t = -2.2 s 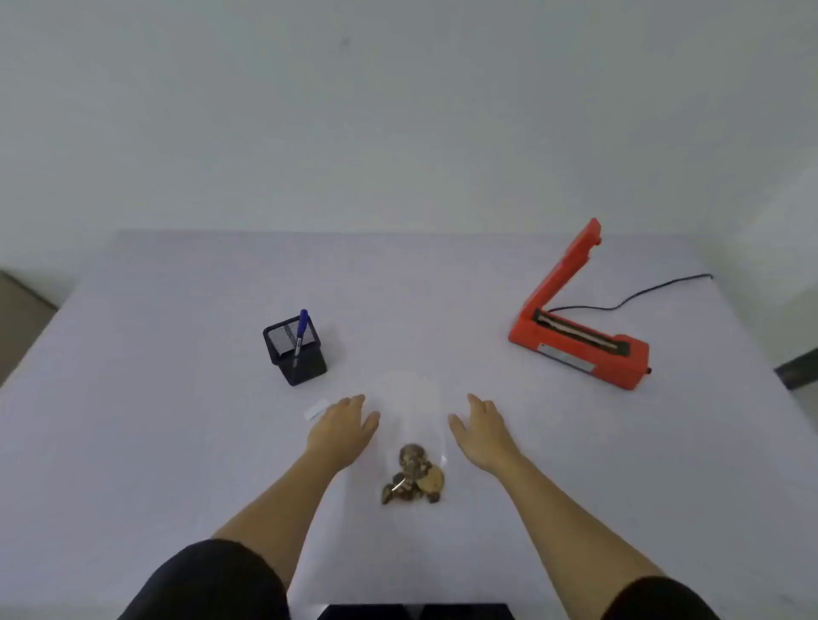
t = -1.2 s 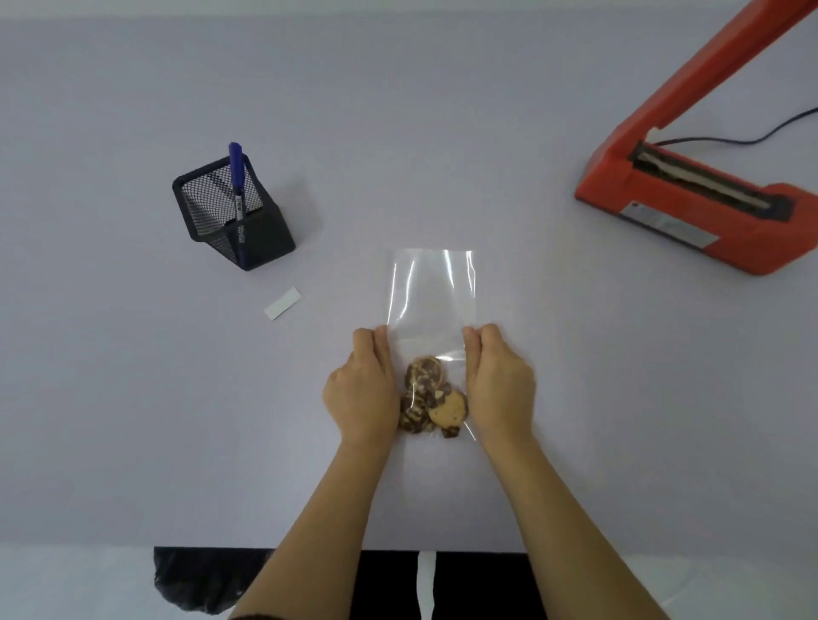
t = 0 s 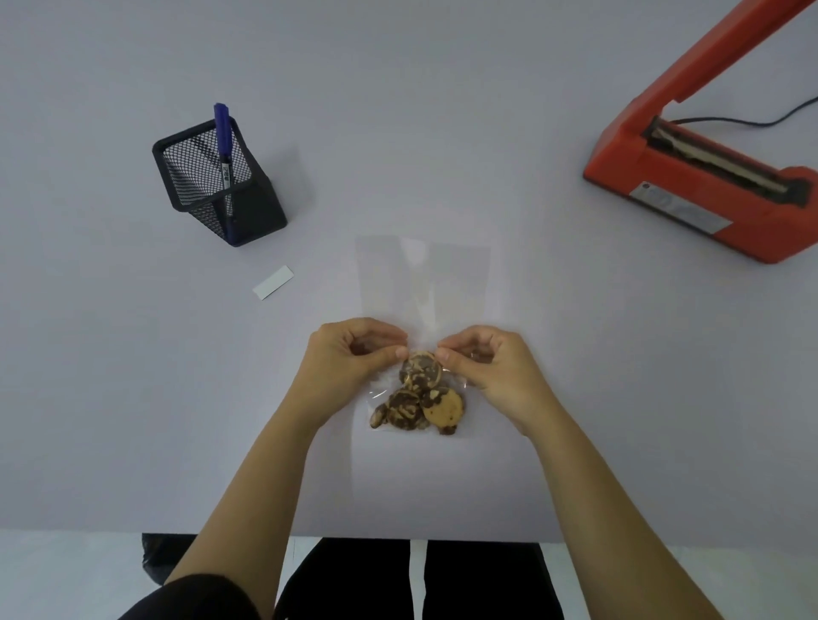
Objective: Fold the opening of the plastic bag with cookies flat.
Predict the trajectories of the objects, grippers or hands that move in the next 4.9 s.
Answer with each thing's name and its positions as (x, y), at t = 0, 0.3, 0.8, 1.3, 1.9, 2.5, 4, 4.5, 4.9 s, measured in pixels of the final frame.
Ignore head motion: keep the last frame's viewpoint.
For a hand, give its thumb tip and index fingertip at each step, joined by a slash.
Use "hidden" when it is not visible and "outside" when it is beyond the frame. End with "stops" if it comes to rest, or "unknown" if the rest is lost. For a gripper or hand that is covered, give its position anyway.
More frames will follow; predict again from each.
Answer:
left hand: (406, 352)/(406, 338) (401, 342)/(400, 338) (404, 353)/(403, 322) (419, 359)/(402, 328) (417, 355)/(414, 355) (402, 343)/(405, 335) (405, 338)/(405, 293) (409, 342)/(416, 279) (413, 338)/(430, 284)
right hand: (433, 353)/(438, 351) (435, 351)/(439, 347) (441, 358)/(447, 336) (430, 357)/(442, 330) (429, 360)/(430, 351) (449, 351)/(446, 342) (445, 333)/(446, 302) (443, 333)/(455, 265) (440, 329)/(440, 278)

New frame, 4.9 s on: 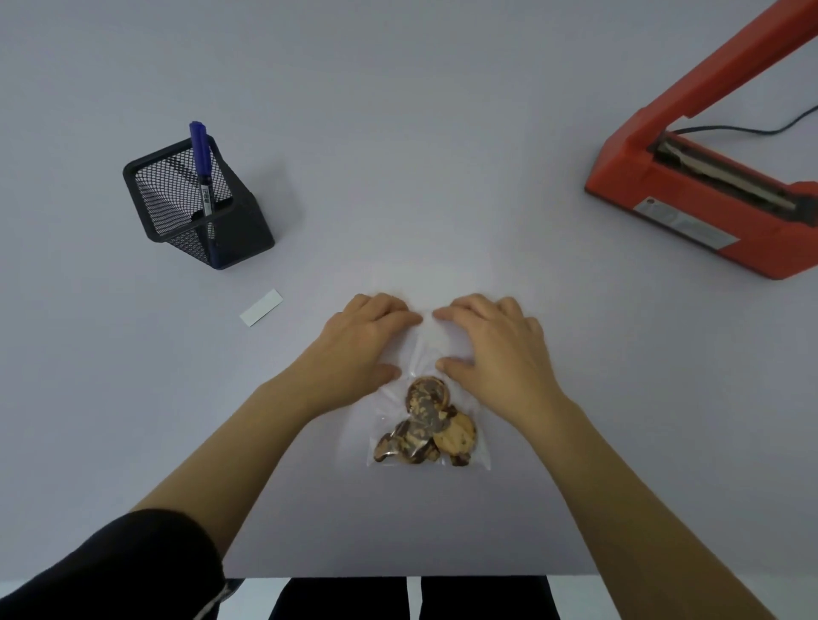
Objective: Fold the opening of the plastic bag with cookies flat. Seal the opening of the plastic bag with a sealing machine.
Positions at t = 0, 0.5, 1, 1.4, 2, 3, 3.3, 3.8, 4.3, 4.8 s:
clear plastic bag of cookies: (427, 378) (426, 379) (426, 377) (425, 377) (424, 376) (429, 377) (453, 381) (612, 340) (704, 283) (707, 265)
left hand: (406, 364)/(422, 306) (400, 367)/(411, 318) (405, 364)/(401, 283) (402, 364)/(391, 278) (394, 366)/(398, 292) (397, 370)/(402, 299) (416, 371)/(439, 296) (596, 285)/(599, 242) (671, 229)/(669, 242) (672, 207)/(683, 224)
right hand: (434, 355)/(433, 300) (440, 360)/(450, 312) (437, 356)/(457, 277) (435, 359)/(466, 273) (440, 358)/(465, 282) (461, 359)/(462, 300) (495, 375)/(512, 311) (692, 309)/(708, 273) (788, 251)/(813, 235) (791, 239)/outside

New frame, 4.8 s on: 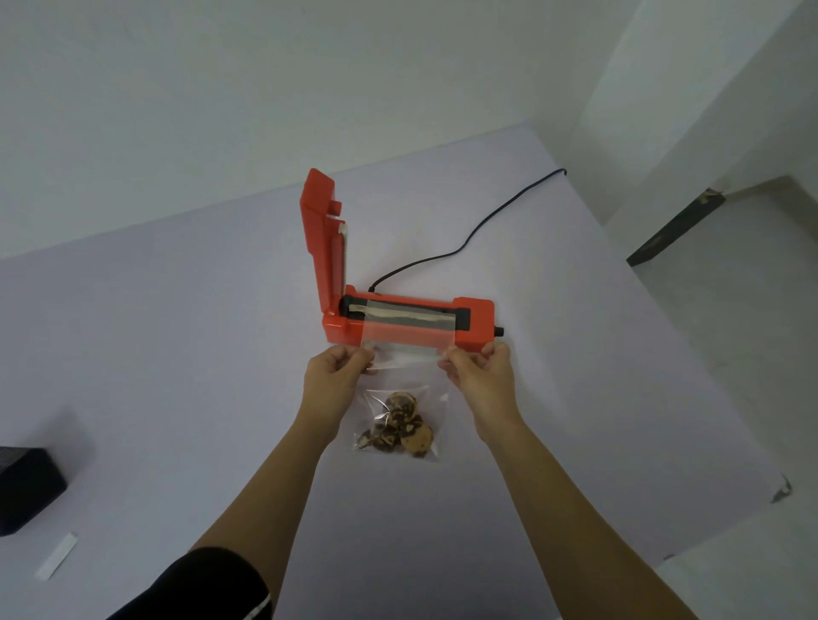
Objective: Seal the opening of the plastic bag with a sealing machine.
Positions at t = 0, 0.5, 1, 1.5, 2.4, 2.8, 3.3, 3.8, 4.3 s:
left hand: (368, 352)/(375, 363) (367, 354)/(373, 367) (368, 352)/(375, 366) (369, 351)/(374, 365) (374, 351)/(380, 365) (380, 362)/(385, 370) stops
right hand: (452, 348)/(475, 349) (457, 348)/(467, 353) (327, 214)/(302, 156) (440, 263)/(427, 235) (463, 337)/(472, 285) stops

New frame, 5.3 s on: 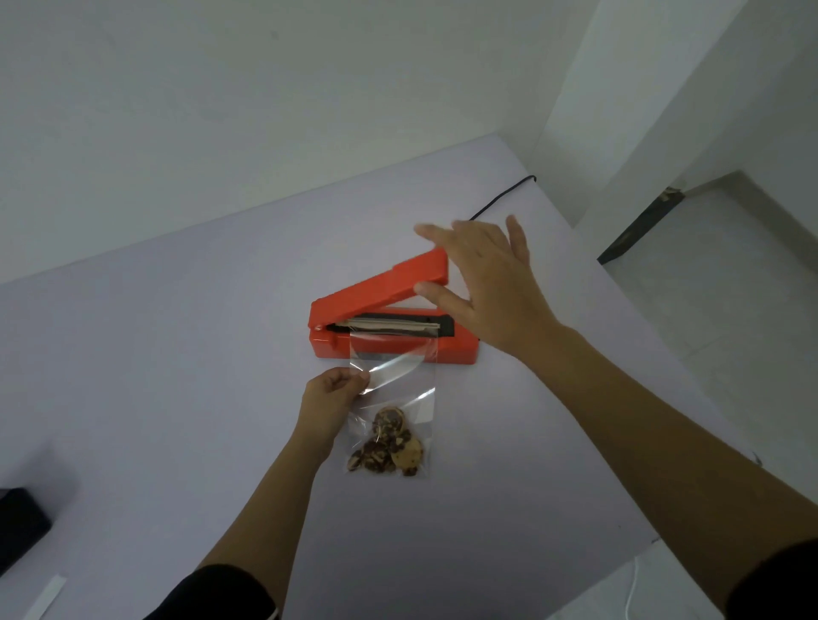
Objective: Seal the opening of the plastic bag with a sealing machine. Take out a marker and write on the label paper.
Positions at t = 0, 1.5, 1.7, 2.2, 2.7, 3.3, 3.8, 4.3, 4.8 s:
clear plastic bag of cookies: (391, 404) (400, 394) (400, 396) (400, 402) (406, 386) (348, 404) (233, 595) (242, 603) outside
left hand: (364, 375)/(369, 382) (357, 342)/(366, 355) (360, 337)/(363, 347) (361, 340)/(370, 351) (378, 329)/(382, 345) (279, 363)/(301, 372) (157, 525)/(186, 530) (191, 515)/(182, 525) outside
right hand: (420, 281)/(424, 227) (442, 352)/(465, 299) (441, 352)/(466, 299) (442, 350)/(465, 298) (443, 352)/(468, 298) (441, 349)/(474, 294) (285, 582)/(285, 598) (285, 576)/(302, 560) (60, 524)/(66, 521)

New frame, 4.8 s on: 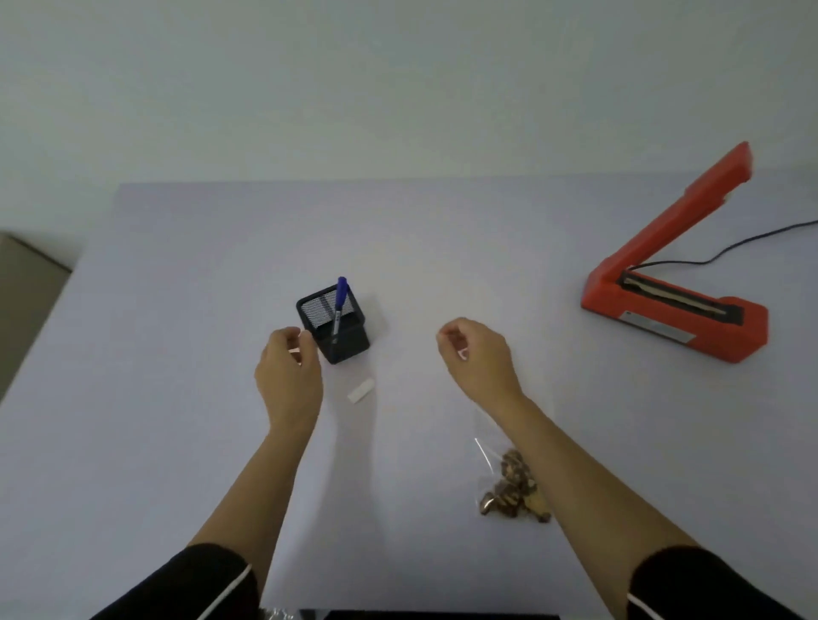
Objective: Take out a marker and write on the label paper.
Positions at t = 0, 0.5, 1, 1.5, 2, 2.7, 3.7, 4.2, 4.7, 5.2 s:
blue marker: (339, 309) (336, 313) (370, 254) (416, 243) (455, 244) (462, 310) (408, 390) (413, 383) (410, 387) (404, 391)
small blue marker cap: hidden hidden (341, 299) (377, 298) (410, 299) hidden (273, 406) stops
left hand: (303, 333)/(299, 331) (304, 329)/(318, 341) (325, 303)/(322, 287) (374, 303)/(375, 323) (393, 302)/(404, 341) (288, 414)/(289, 414) (352, 407)/(343, 394) (358, 403)/(350, 390) (359, 405)/(352, 393) (356, 402)/(353, 400)
right hand: (442, 336)/(439, 337) (336, 287)/(335, 277) (385, 206)/(378, 196) (415, 191)/(401, 227) (449, 203)/(437, 249) (432, 280)/(415, 313) (362, 358)/(362, 375) (372, 360)/(372, 387) stops

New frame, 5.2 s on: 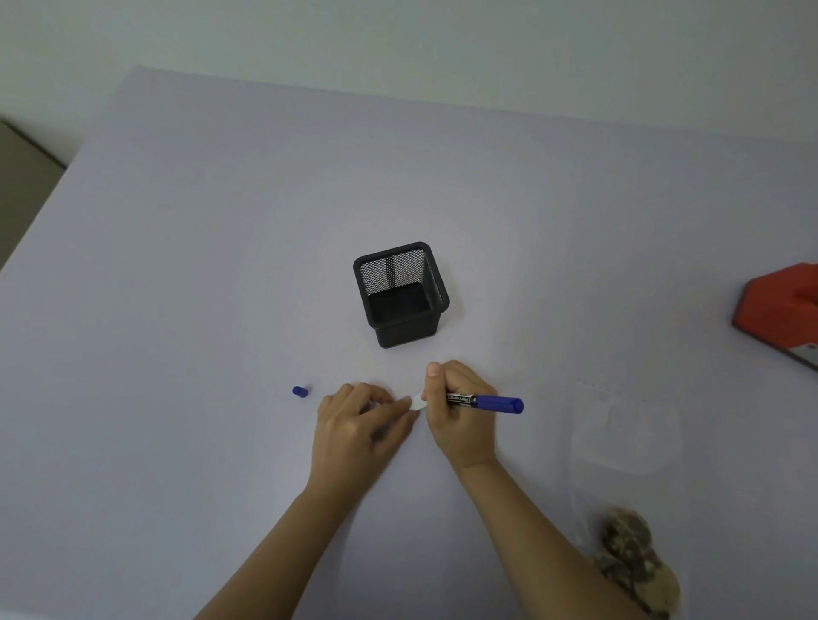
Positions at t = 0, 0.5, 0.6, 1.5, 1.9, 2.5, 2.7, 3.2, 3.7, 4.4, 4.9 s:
left hand: (412, 410)/(404, 403) (394, 398)/(391, 389) (391, 404)/(388, 389) (408, 415)/(408, 401) (407, 413)/(406, 402) (405, 414)/(406, 401) (405, 415)/(403, 400) (395, 411)/(391, 392) (394, 411)/(395, 403) stops
right hand: (438, 358)/(435, 396) (430, 365)/(436, 406) stops

